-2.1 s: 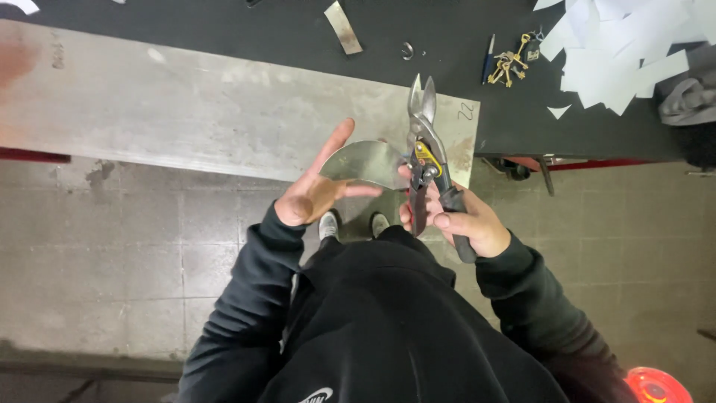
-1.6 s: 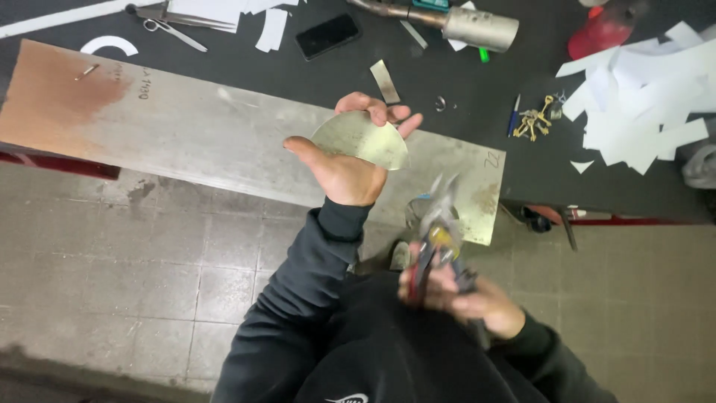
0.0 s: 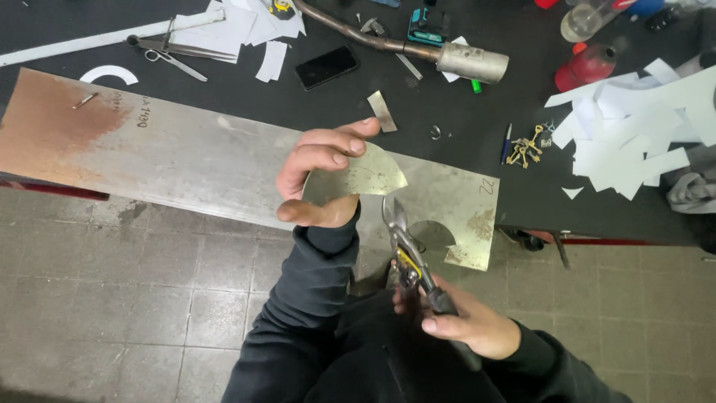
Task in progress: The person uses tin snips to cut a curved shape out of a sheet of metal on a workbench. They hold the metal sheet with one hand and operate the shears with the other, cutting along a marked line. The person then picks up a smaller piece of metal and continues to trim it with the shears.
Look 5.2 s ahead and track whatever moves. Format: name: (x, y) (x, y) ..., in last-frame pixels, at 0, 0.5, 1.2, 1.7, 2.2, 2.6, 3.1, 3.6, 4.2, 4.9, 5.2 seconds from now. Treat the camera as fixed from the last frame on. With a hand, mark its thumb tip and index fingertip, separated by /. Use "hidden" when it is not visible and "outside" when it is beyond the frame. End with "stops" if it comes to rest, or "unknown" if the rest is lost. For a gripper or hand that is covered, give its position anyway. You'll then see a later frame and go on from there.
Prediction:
small curved sheet metal piece: (357, 174) (366, 186) (369, 185) (362, 185) (362, 188) (360, 190) (360, 189) (356, 193) (360, 197) stops
left hand: (277, 218)/(344, 160) (285, 237)/(358, 179) (295, 229)/(360, 184) (270, 190)/(336, 186) (272, 198)/(335, 188) (271, 195)/(334, 188) (267, 189)/(336, 190) (266, 185)/(335, 191) (278, 178)/(341, 191) (285, 171)/(342, 190) (287, 171)/(341, 190)
right hand: (429, 323)/(399, 291) (433, 316)/(396, 277) (423, 314)/(401, 277) (413, 318)/(400, 287) (414, 319)/(399, 272) (413, 321)/(400, 280) (414, 321)/(399, 269) (414, 324)/(397, 273) (418, 324)/(392, 275) (417, 323)/(391, 277) (412, 324)/(389, 277)

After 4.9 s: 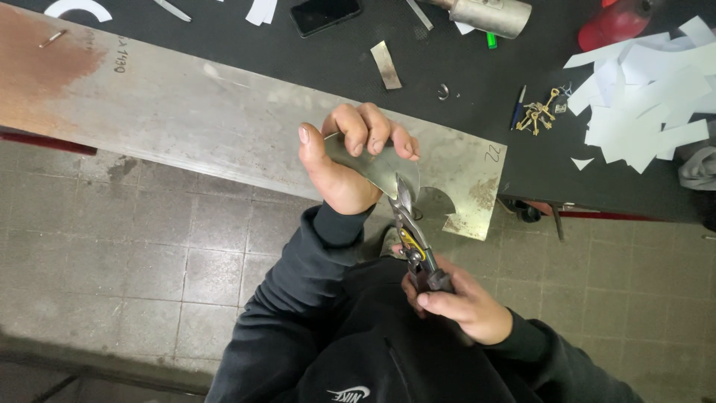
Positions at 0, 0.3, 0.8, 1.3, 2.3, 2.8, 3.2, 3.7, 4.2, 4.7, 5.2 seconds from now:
small curved sheet metal piece: (375, 165) (375, 167) (377, 169) (378, 170) (377, 176) (376, 173) (377, 175) (384, 184) (382, 180) (383, 186) (383, 187)
left hand: (292, 130)/(354, 157) (294, 130)/(353, 156) (295, 134)/(357, 163) (300, 144)/(359, 164) (292, 156)/(354, 173) (292, 141)/(354, 169) (297, 149)/(358, 174) (308, 159)/(362, 177) (309, 144)/(361, 176) (317, 153)/(368, 180) (319, 149)/(369, 180)
right hand: (422, 302)/(396, 253) (416, 302)/(394, 252) (417, 299)/(398, 256) (430, 296)/(397, 248) (420, 299)/(402, 252) (423, 296)/(407, 253) (430, 296)/(411, 257) (432, 295)/(408, 257) (432, 292)/(412, 257) stops

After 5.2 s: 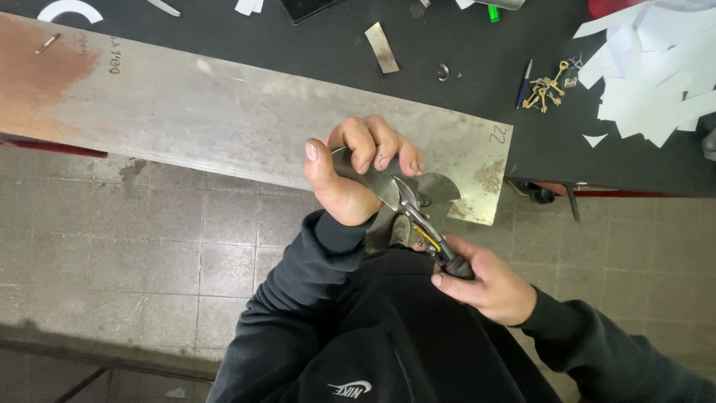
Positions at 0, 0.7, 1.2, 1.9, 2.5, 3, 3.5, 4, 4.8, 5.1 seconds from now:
small curved sheet metal piece: (375, 179) (376, 179) (379, 178) (382, 181) (381, 176) (386, 180) (386, 183) stops
left hand: (303, 143)/(360, 172) (308, 146)/(369, 174) (313, 143)/(368, 175) (318, 143)/(376, 173) (326, 129)/(378, 169) (334, 134)/(384, 171) (342, 129)/(388, 174) (343, 135)/(394, 175) (352, 125)/(391, 173) (353, 124)/(393, 173)
right hand: (434, 283)/(419, 250) (438, 282)/(419, 243) (435, 279)/(421, 252) (440, 281)/(421, 245) (442, 278)/(427, 255) (442, 280)/(425, 253) (446, 277)/(428, 250) (449, 276)/(425, 248) (440, 278)/(422, 249) (441, 277)/(426, 253)

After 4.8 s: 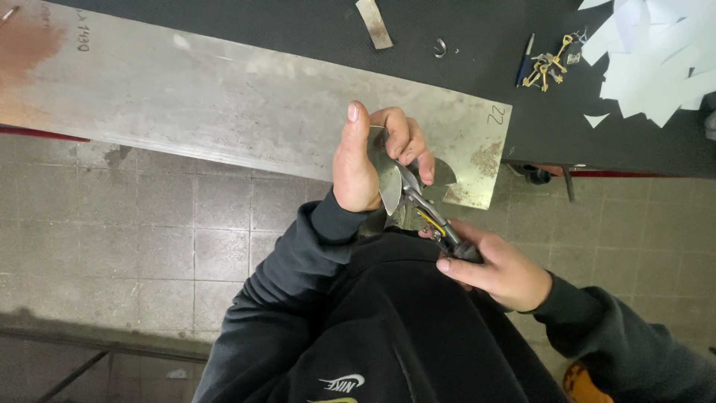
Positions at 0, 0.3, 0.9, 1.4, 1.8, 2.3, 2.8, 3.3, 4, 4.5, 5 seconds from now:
small curved sheet metal piece: (387, 169) (388, 170) (393, 171) (394, 174) (395, 173) (400, 174) (400, 179) (400, 171) (403, 175) stops
left hand: (345, 103)/(389, 156) (346, 102)/(391, 155) (360, 110)/(403, 162) (362, 109)/(401, 167) (366, 106)/(402, 164) (373, 115)/(410, 171) (376, 117)/(410, 174) (366, 123)/(424, 154) (380, 130)/(428, 166) (385, 129)/(427, 171) (391, 130)/(430, 173)
right hand: (440, 265)/(422, 234) (442, 264)/(426, 238) (449, 261)/(432, 235) (445, 264)/(429, 240) (450, 264)/(440, 244) (449, 259)/(435, 236) (450, 261)/(442, 242) (453, 260)/(443, 246) (453, 258)/(439, 238) (451, 259)/(439, 238) (454, 257)/(447, 240)

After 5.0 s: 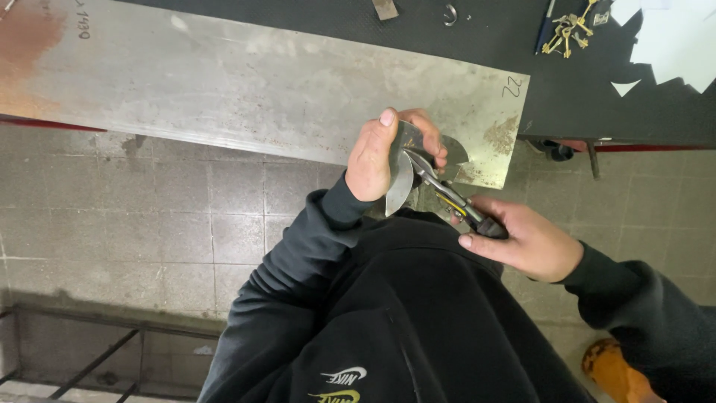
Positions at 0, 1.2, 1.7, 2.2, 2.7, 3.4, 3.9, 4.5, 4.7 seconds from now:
left hand: (386, 110)/(431, 156) (390, 117)/(437, 155) (393, 114)/(434, 157) (396, 115)/(433, 160) (399, 115)/(434, 160) (398, 118)/(440, 153) (424, 177)/(436, 151) (369, 147)/(427, 147) (371, 162)/(421, 109)
right hand: (461, 244)/(453, 226) (457, 244)/(445, 224) (459, 243)/(454, 224) (460, 241)/(450, 223) (464, 241)/(459, 215) (458, 233)/(450, 216) (451, 232)/(439, 209) (456, 229)/(443, 208) (457, 228)/(439, 210)

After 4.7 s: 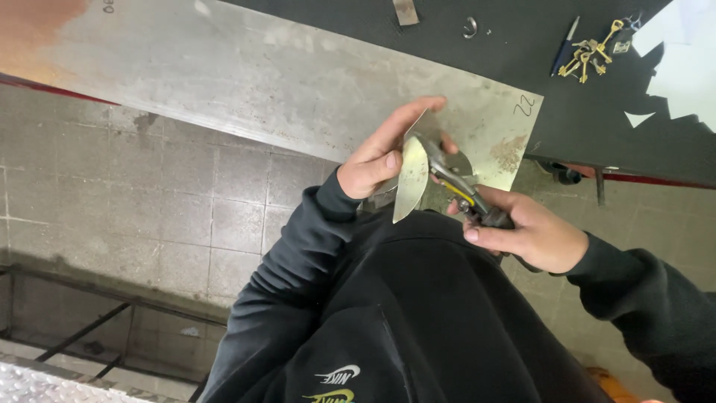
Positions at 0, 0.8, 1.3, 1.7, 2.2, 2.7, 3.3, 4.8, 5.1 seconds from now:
tin snips with black and yellow handles: (461, 194) (449, 202) (448, 202) (456, 198) (441, 206) (438, 210) (437, 214) (442, 201) (448, 190)
small curved sheet metal piece: (414, 165) (401, 175) (402, 178) (405, 178) (386, 190) (379, 193) (385, 198) (400, 181) (404, 172)
left hand: (391, 157)/(445, 109) (389, 172)/(429, 133) (393, 172)/(429, 137) (400, 169)/(435, 129) (381, 117)/(403, 156) (381, 124)/(398, 165) (391, 129)/(400, 169) (409, 121)/(415, 154) (417, 111)/(421, 144)
right hand: (467, 234)/(450, 214) (460, 244)/(436, 219) (455, 244)/(441, 219) (460, 237)/(451, 216) (454, 253)/(433, 226) (451, 252)/(424, 227) (445, 256)/(431, 238) (449, 235)/(434, 220) (451, 221)/(443, 211)

